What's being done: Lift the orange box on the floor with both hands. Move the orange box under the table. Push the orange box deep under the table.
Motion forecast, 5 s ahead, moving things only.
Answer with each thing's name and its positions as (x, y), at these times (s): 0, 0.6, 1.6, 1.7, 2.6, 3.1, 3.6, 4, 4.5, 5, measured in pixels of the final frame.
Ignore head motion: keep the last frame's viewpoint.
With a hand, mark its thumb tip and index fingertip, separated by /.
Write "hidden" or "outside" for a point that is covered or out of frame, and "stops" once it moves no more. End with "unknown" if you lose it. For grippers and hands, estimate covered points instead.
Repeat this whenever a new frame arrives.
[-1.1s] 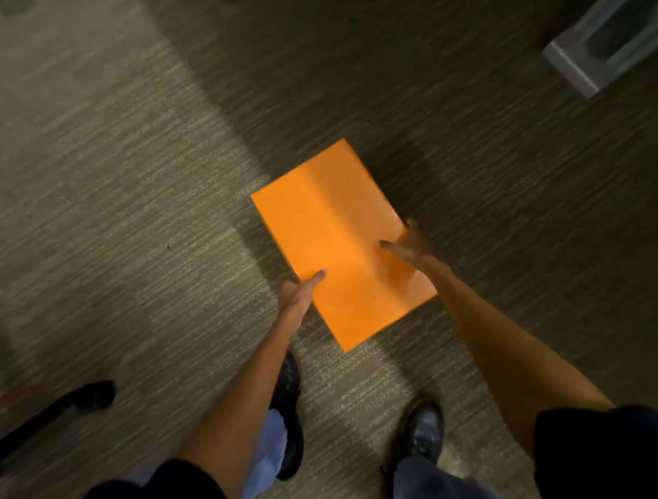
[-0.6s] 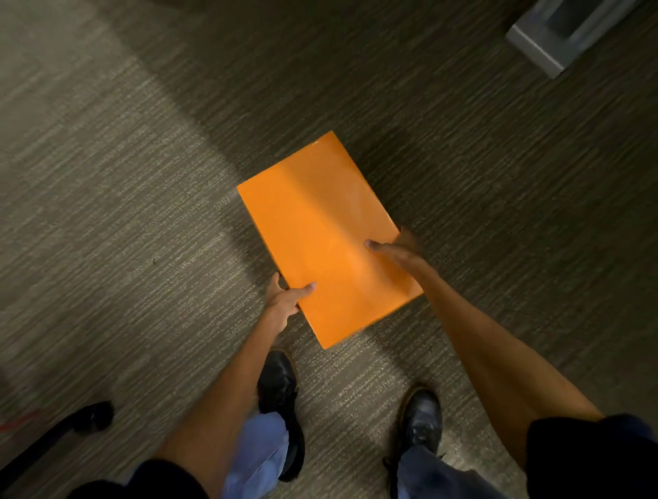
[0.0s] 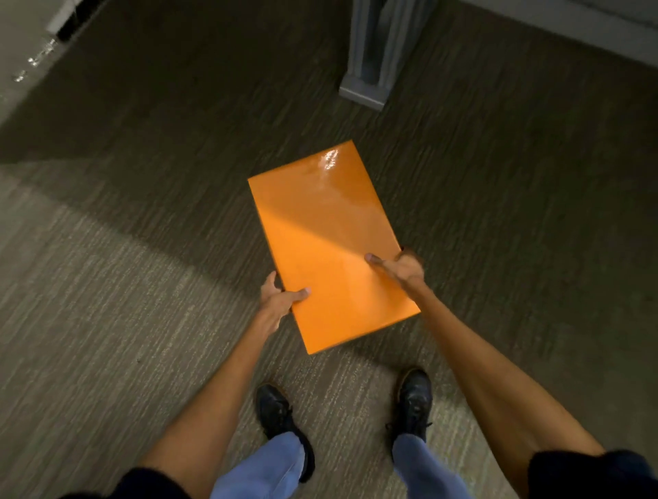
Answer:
orange box: (332, 247) (521, 252) outside outside outside outside outside outside outside outside
left hand: (311, 289)/(273, 274) (483, 284)/(428, 250) outside outside outside (631, 281)/(621, 268) (644, 284)/(629, 271) outside (644, 331)/(646, 301) (642, 300)/(655, 275)
right hand: (367, 256)/(388, 257) (569, 276)/(584, 292) outside outside outside outside outside outside (656, 340)/outside outside

